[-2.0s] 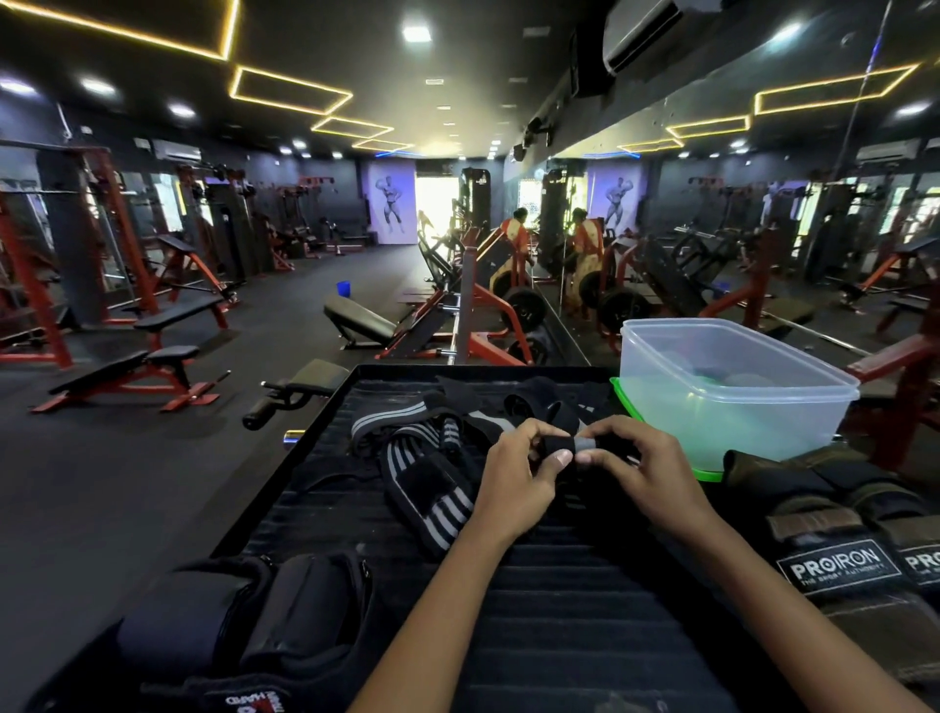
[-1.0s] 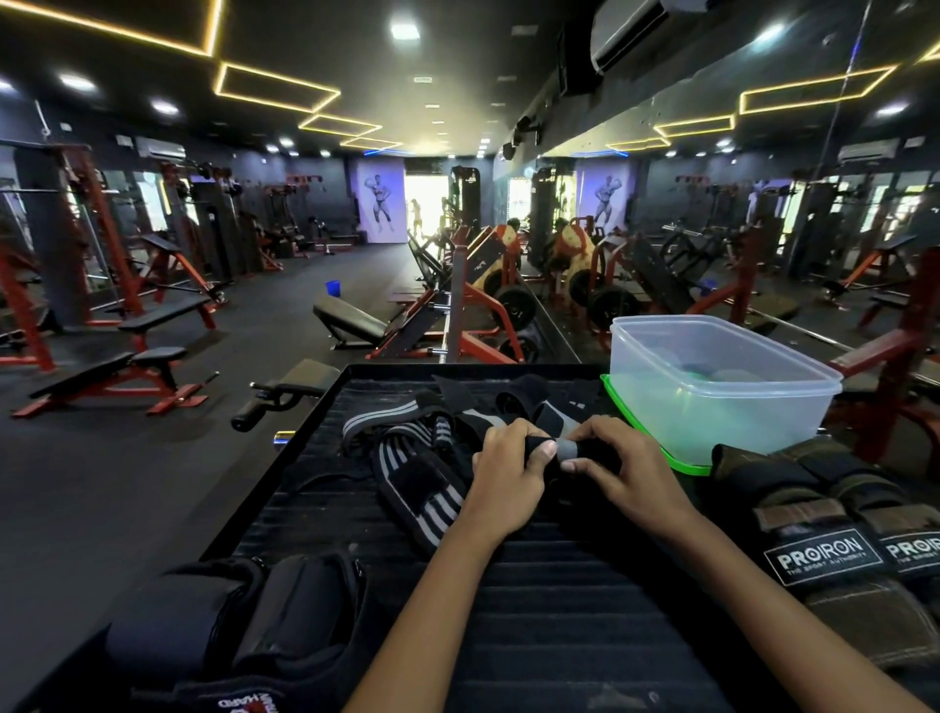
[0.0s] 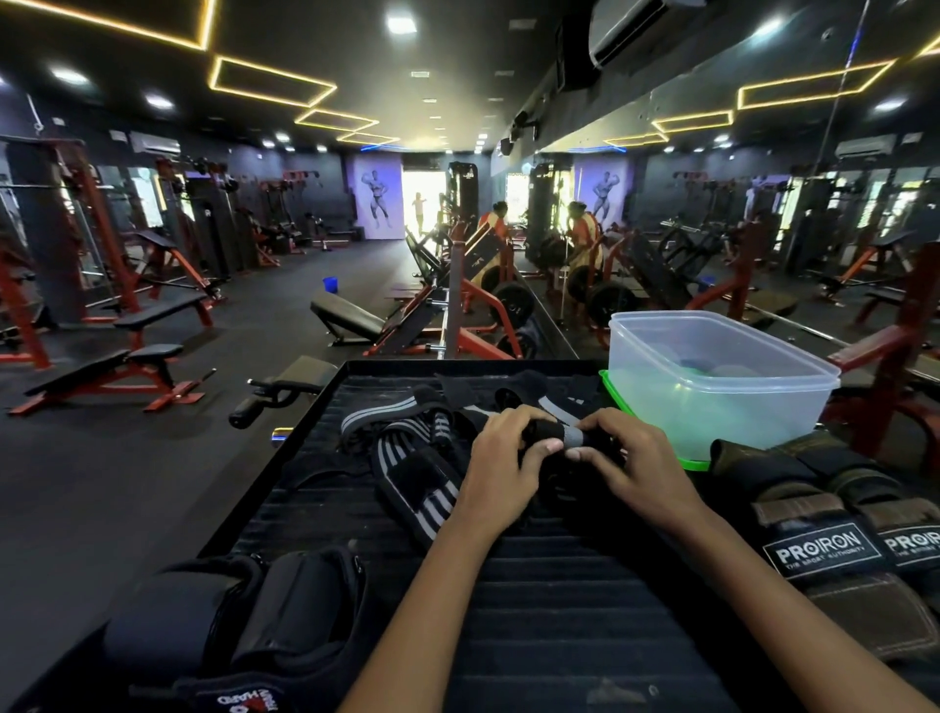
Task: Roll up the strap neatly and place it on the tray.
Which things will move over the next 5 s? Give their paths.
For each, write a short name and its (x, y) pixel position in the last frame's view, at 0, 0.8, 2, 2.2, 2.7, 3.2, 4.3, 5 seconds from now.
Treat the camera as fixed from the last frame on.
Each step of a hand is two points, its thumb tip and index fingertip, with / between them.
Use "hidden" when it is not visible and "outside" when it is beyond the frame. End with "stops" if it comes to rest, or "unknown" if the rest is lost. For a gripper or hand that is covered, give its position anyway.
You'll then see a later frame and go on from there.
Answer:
black wrap strap with one grey stripe: (564, 438) (564, 437) (521, 463) (523, 446) (535, 471) (552, 445) (549, 467) (554, 475)
left hand: (557, 438)/(556, 422) (553, 441)/(547, 426) (499, 450)/(493, 415) (501, 437)/(506, 386) (503, 465)/(510, 426) (547, 448)/(528, 427) (539, 481)/(531, 462) (542, 494)/(539, 467)
right hand: (569, 449)/(576, 435) (566, 451)/(570, 432) (537, 477)/(531, 460) (539, 472)/(532, 455) (542, 500)/(535, 482) (565, 461)/(560, 444) (558, 490)/(565, 462) (561, 493)/(568, 477)

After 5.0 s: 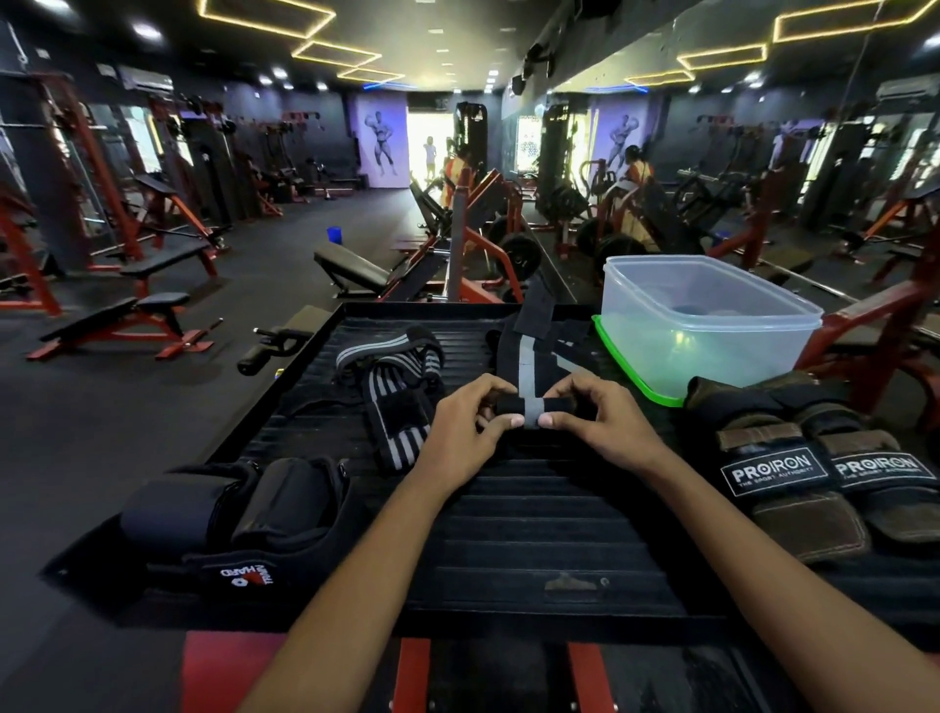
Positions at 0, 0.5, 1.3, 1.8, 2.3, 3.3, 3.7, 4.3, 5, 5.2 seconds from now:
black wrap strap with one grey stripe: (532, 403) (531, 405) (531, 402) (521, 403) (522, 401) (525, 394) (518, 387) (517, 391) (525, 388) (526, 390)
left hand: (520, 420)/(518, 395) (524, 423)/(521, 398) (525, 417)/(525, 388) (513, 417)/(508, 400) (513, 418)/(513, 385) (521, 416)/(520, 375) (511, 401)/(507, 366) (503, 404)/(502, 374) (513, 397)/(510, 367) (522, 412)/(518, 373)
right hand: (538, 420)/(546, 405) (532, 431)/(543, 403) (528, 416)/(535, 396) (521, 423)/(519, 378) (528, 418)/(546, 409) (537, 416)/(536, 380) (525, 410)/(542, 347) (528, 409)/(537, 356) (535, 409)/(535, 372) (537, 405)/(537, 375)

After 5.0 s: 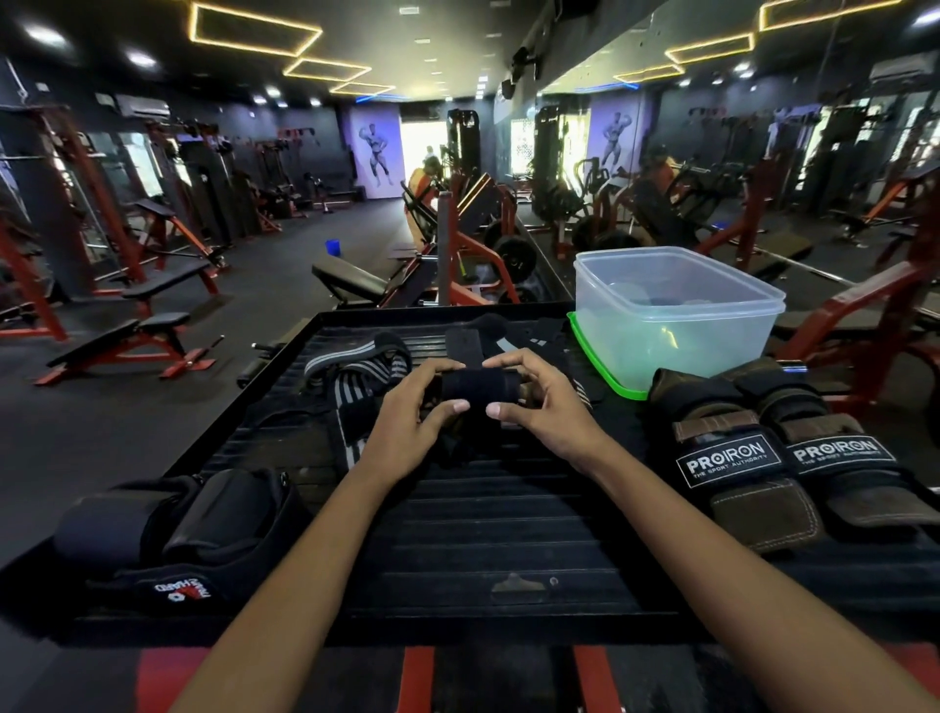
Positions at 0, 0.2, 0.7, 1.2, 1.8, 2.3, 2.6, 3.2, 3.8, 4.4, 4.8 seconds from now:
black wrap strap with one grey stripe: (477, 388) (479, 390) (481, 394) (483, 400) (482, 406) (479, 403) (477, 408) (476, 402) stops
left hand: (466, 398)/(463, 368) (476, 412)/(472, 373) (474, 417)/(468, 371) (478, 423)/(475, 380) (484, 427)/(476, 381) (478, 418)/(469, 383) (474, 420)/(467, 386) (478, 426)/(467, 384) (478, 419)/(472, 370) (482, 414)/(471, 381) (481, 418)/(471, 378)
right hand: (489, 408)/(487, 371) (491, 405)/(490, 374) (490, 414)/(489, 377) (491, 424)/(492, 383) (493, 417)/(494, 388) (495, 414)/(491, 377) (495, 420)/(507, 366) (487, 412)/(492, 396) (491, 415)/(490, 377) stops

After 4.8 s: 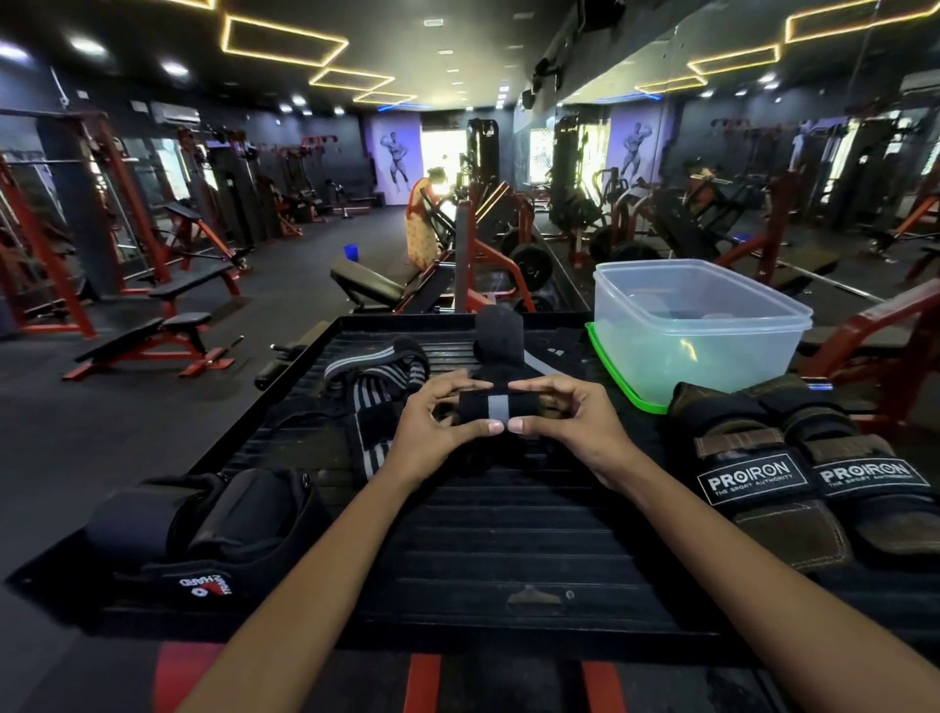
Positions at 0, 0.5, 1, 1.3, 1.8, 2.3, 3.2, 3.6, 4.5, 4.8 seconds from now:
black wrap strap with one grey stripe: (498, 404) (499, 402) (501, 404) (502, 404) (504, 416) (496, 413) (499, 409) (501, 413) (453, 511) (391, 565)
left hand: (499, 427)/(490, 387) (496, 422)/(469, 386) (502, 416)/(491, 386) (504, 412)/(498, 378) (500, 409)/(508, 388) (504, 428)/(508, 383) (502, 433)/(501, 386) (505, 438)/(506, 387) (322, 509)/(323, 468) (281, 520)/(301, 483)
right hand: (512, 430)/(510, 388) (511, 423)/(513, 392) (512, 420)/(517, 390) (510, 417)/(518, 373) (516, 418)/(501, 398) (516, 421)/(503, 395) (513, 427)/(509, 390) (509, 433)/(510, 396) (451, 544)/(481, 491) (385, 598)/(420, 531)

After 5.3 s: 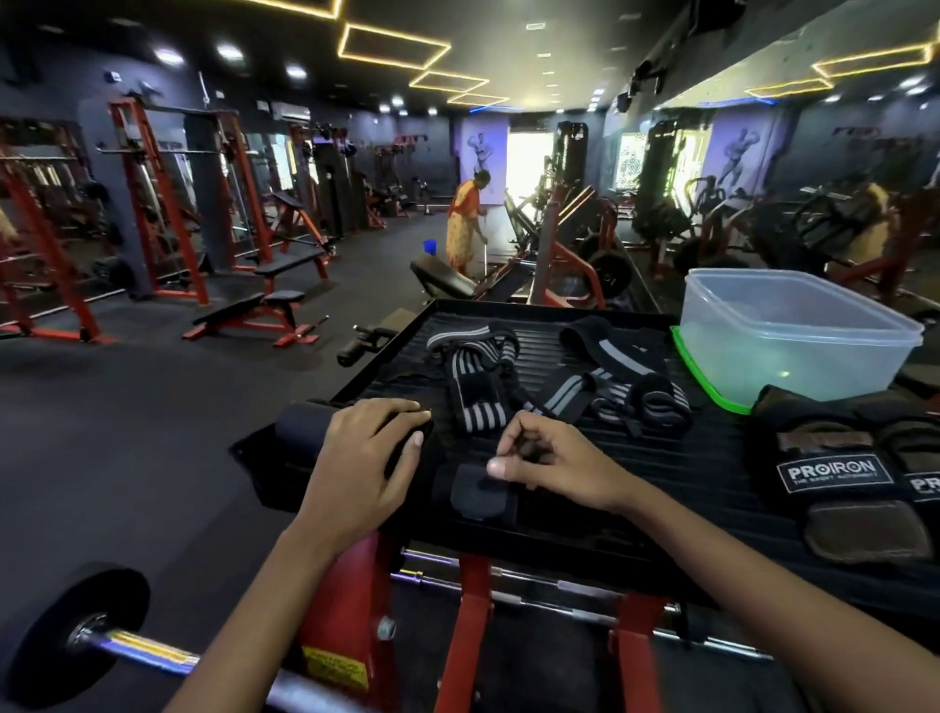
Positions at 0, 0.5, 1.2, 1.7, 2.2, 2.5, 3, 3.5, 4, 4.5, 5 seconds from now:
black wrap strap with one grey stripe: (479, 492) (503, 501) stops
black wrap strap with one grey stripe: (617, 354) (617, 354) (616, 350) (616, 346) (616, 361) (612, 373) (599, 341) (603, 352) (613, 361) (588, 366) (591, 382)
left hand: (419, 429)/(429, 414) (554, 366)/(558, 360) (589, 368)/(589, 359) (585, 368)/(585, 358) (556, 311)/(551, 349) (594, 378)/(568, 361) (561, 335)/(553, 327) (587, 361)/(597, 341) (602, 408)/(611, 372) (562, 357)/(565, 348) (576, 372)/(588, 362)
right hand: (490, 464)/(507, 454) (610, 371)/(614, 373) (642, 368)/(656, 360) (636, 369)/(648, 344) (676, 344)/(652, 327) (672, 359)/(650, 336) (669, 347)/(667, 316) (651, 337)/(644, 325) (627, 334)/(645, 320) (604, 388)/(598, 366) (610, 394)/(613, 378)

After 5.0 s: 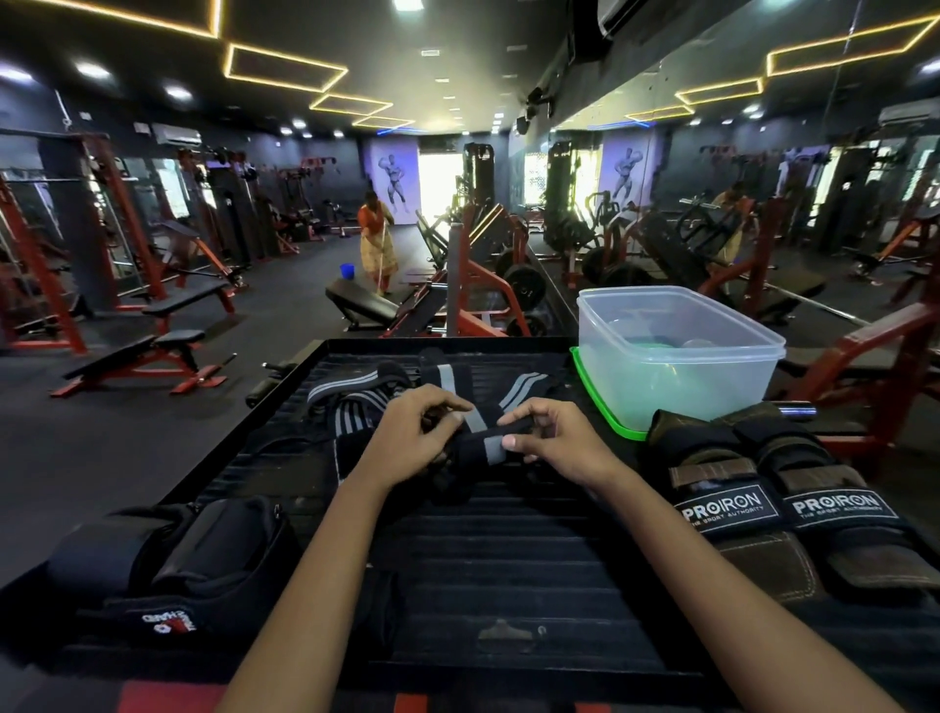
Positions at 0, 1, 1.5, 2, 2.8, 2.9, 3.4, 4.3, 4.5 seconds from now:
left hand: (462, 424)/(475, 411) (484, 450)/(475, 431) (480, 441)/(462, 431) (483, 449)/(468, 444) (479, 447)/(469, 432) (479, 442)/(471, 429) (482, 442)/(476, 426) (483, 433)/(475, 426) (480, 447)/(478, 417)

